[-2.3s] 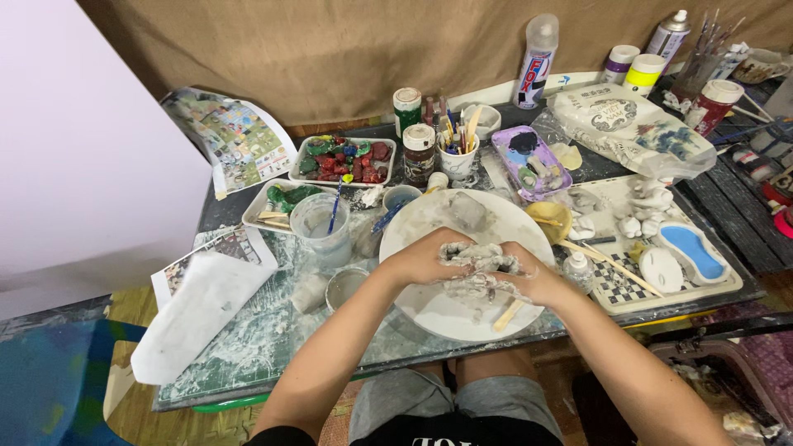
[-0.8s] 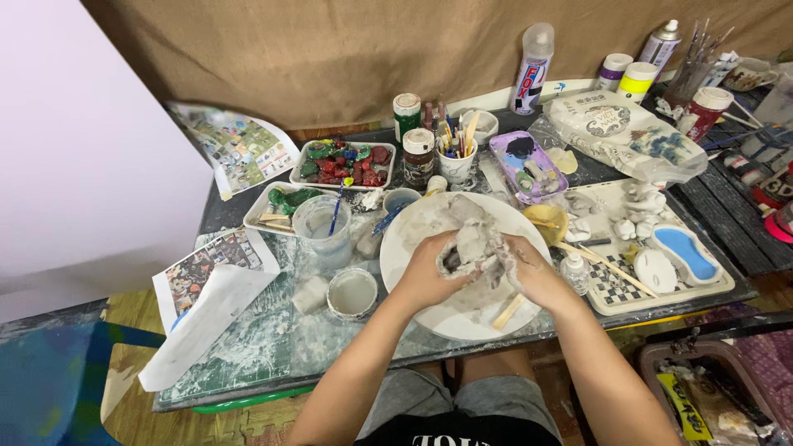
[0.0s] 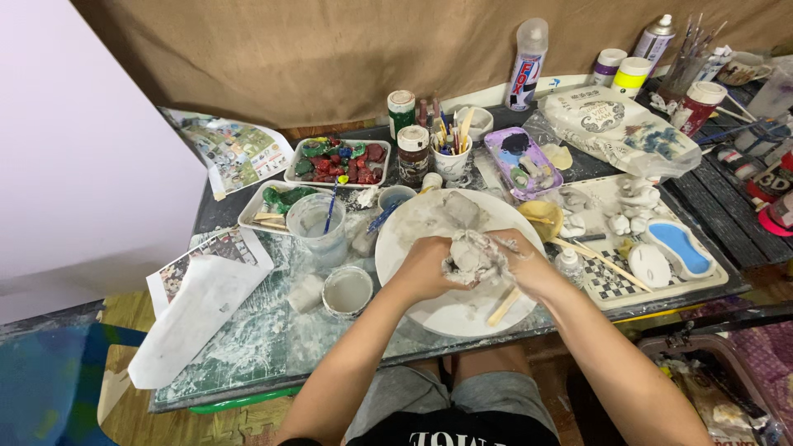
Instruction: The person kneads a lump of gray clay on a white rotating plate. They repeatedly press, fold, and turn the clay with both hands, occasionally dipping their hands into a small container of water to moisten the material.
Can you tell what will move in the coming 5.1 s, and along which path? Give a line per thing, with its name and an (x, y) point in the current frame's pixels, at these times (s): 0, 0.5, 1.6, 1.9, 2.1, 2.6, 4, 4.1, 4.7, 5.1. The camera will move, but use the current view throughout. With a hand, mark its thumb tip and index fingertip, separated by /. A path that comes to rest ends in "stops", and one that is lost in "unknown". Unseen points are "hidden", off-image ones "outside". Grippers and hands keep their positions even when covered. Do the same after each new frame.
left hand: (470, 287)/(462, 262) (466, 262)/(461, 247) (451, 243)/(450, 237) (461, 260)/(451, 254) (459, 256)/(443, 249) (453, 260)/(454, 261) (455, 266)/(445, 257) (453, 263)/(443, 253) (458, 266)/(453, 260) (448, 264)/(442, 259)
right hand: (490, 247)/(481, 244) (492, 249)/(481, 231) (482, 269)/(478, 241) (482, 274)/(484, 250) (477, 278)/(471, 258) (487, 264)/(489, 245) (504, 251)/(501, 233) (499, 258)/(497, 235) (484, 268)/(483, 253) (509, 246)/(503, 226)

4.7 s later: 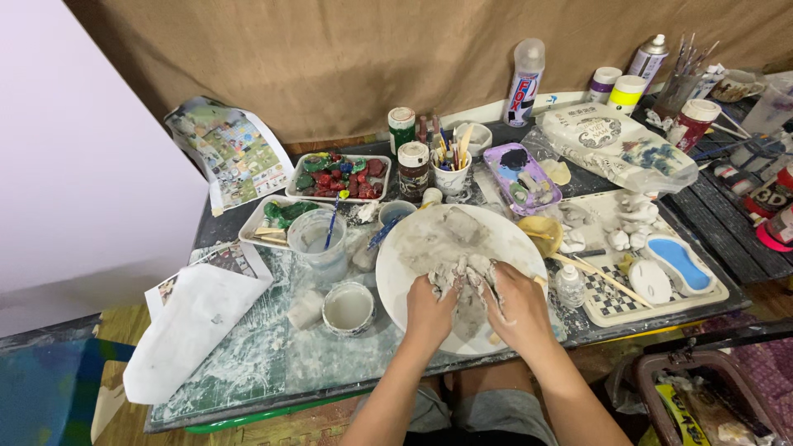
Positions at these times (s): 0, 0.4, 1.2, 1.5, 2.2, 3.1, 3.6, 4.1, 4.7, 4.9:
gray clay lump: (470, 275) (465, 274) (490, 280) (480, 269) (465, 276) (463, 277) (460, 285) (486, 288) (471, 280) (480, 283)
left hand: (459, 282)/(453, 276) (448, 281)/(442, 274) (463, 301)/(460, 283) (459, 267)/(452, 247) (456, 255)/(429, 223) (473, 310)/(456, 223) (458, 260)/(450, 222) (471, 263)/(443, 219) (456, 258)/(429, 224) (427, 270)/(418, 235)
right hand: (484, 284)/(483, 269) (509, 263)/(503, 242) (542, 239)/(519, 242) (530, 253)/(501, 239) (487, 256)/(462, 242) (477, 276)/(465, 256) (481, 276)/(462, 250) (506, 266)/(474, 246) (489, 287)/(469, 254) (508, 276)/(485, 262)

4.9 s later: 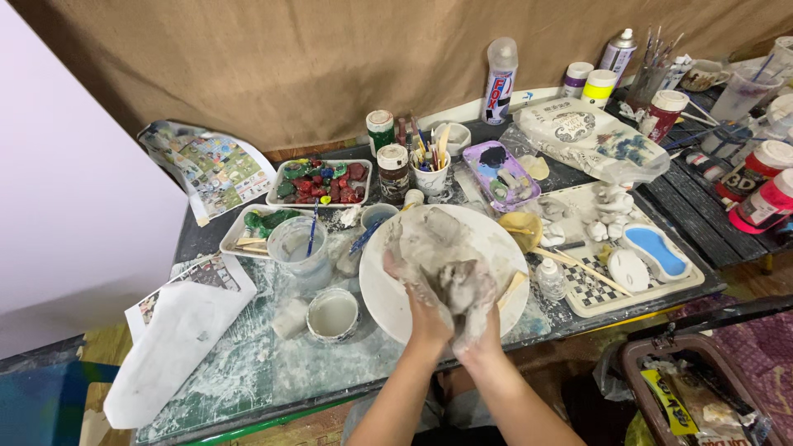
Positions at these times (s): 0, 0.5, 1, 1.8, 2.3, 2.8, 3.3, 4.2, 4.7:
gray clay lump: (461, 285) (480, 279) (455, 292) (455, 283) (458, 279) (453, 274) (456, 275) (446, 278) (440, 280)
left hand: (407, 275)/(397, 240) (456, 289)/(415, 249) (452, 311)/(439, 287) (448, 288)/(436, 271) (454, 287)/(437, 269) (449, 281)/(447, 268) (448, 284)/(445, 273) (432, 296)/(417, 258) (433, 284)/(424, 273)
right hand: (489, 276)/(466, 263) (502, 257)/(480, 246) (482, 270)/(456, 249) (470, 286)/(473, 268) (473, 280)/(474, 263) (464, 277)/(463, 255) (472, 274)/(472, 255) (474, 291)/(466, 274) (464, 305)/(463, 292)

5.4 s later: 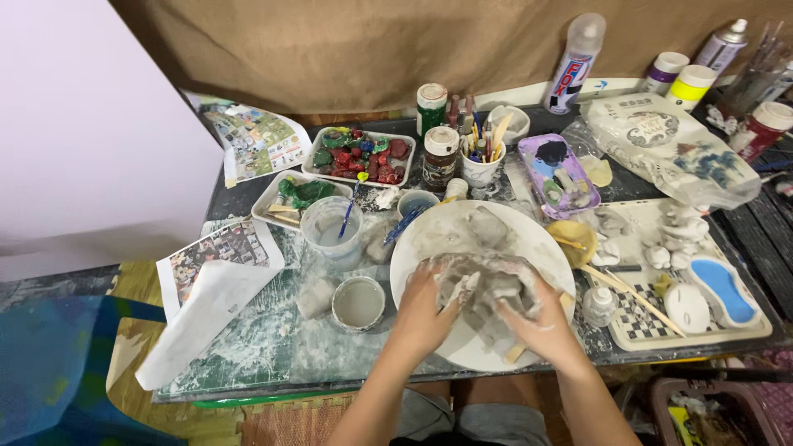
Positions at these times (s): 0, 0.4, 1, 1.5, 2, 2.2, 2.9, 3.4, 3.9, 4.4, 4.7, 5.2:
gray clay lump: (486, 289) (469, 289) (489, 273) (480, 283) (488, 283) (488, 283) (488, 283) (488, 283) (481, 275) (490, 278) (519, 271) (494, 267)
small clay-smeared water cup: (358, 304) (358, 304) (358, 304) (353, 300) (375, 285) (415, 267) (466, 258) (467, 255) (412, 254) (347, 295) (356, 299) (353, 301)
left hand: (461, 300)/(450, 260) (425, 288)/(417, 259) (364, 316)/(316, 270) (372, 322)/(320, 279) (395, 311)/(355, 257) (425, 305)/(391, 242) (464, 298)/(463, 239) (458, 297)/(463, 233) (434, 279)/(392, 217) (378, 312)/(324, 270) (378, 326)/(330, 281) (412, 308)/(418, 284)
right hand: (498, 303)/(494, 269) (484, 314)/(480, 270) (486, 299)/(485, 260) (457, 306)/(455, 267) (517, 287)/(516, 254) (524, 291)/(522, 260) (527, 297)/(525, 265) (523, 296)/(524, 264) (477, 298)/(481, 255) (496, 311)/(497, 275) (505, 290)/(507, 259) (512, 275)/(520, 255)

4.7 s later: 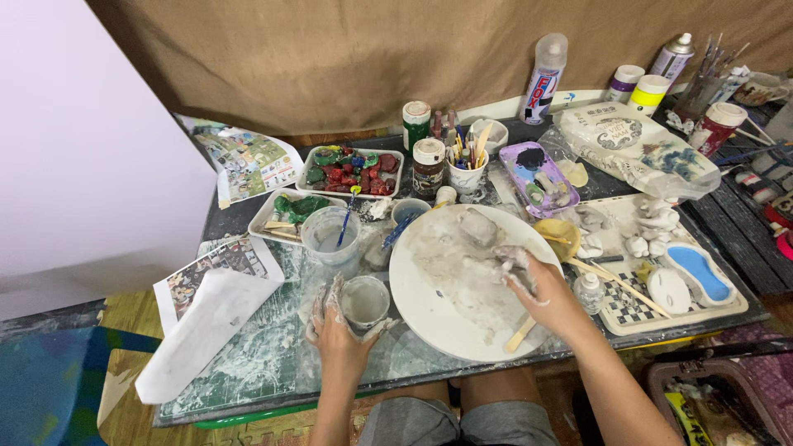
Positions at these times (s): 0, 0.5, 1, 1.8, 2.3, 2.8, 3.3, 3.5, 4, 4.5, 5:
gray clay lump: (515, 266) (491, 265) (487, 262) (471, 256) (471, 259) (481, 265) (469, 276) (471, 290) (474, 282) (476, 278) (477, 263)
left hand: (387, 329)/(339, 288) (421, 305)/(424, 282) (469, 279)/(464, 237) (488, 280)/(458, 229) (490, 279)/(449, 226) (459, 284)/(451, 253) (453, 295)/(449, 266) (466, 309)/(461, 269) (454, 282)/(462, 271) (461, 278)/(466, 271) (470, 272)/(477, 247)
right hand: (506, 281)/(504, 253) (510, 267)/(516, 248) (514, 280)/(508, 252) (488, 295)/(487, 272) (508, 280)/(502, 267) (503, 291)/(504, 267) (486, 287)/(494, 259) (504, 277)/(500, 254) (496, 308)/(498, 272) (491, 301)/(495, 273) (492, 280)/(488, 261)

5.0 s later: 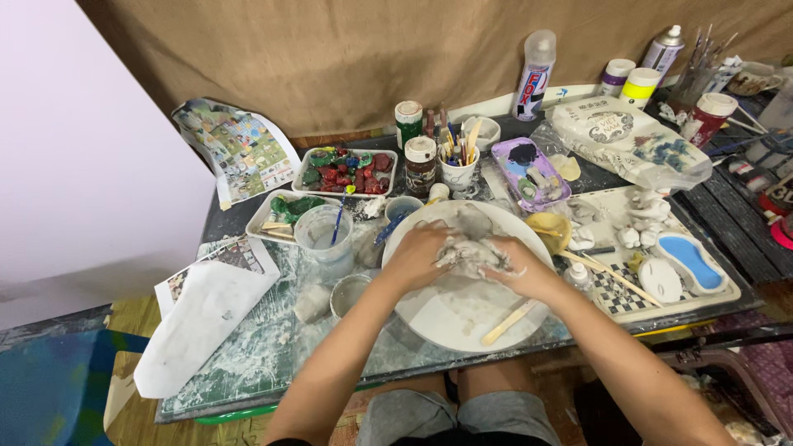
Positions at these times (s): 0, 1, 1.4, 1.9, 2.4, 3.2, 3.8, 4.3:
left hand: (458, 264)/(463, 240) (448, 268)/(442, 252) (469, 282)/(459, 239) (482, 279)/(458, 247) (461, 268)/(453, 259) (463, 263)/(454, 261) (465, 270)/(458, 243) (449, 292)/(443, 242)
right hand: (481, 272)/(477, 254) (514, 260)/(510, 245) (499, 272)/(498, 249) (475, 260)/(479, 240) (480, 252)/(474, 256) (489, 244)/(479, 245) (491, 244)/(490, 218) (487, 269)/(489, 238)

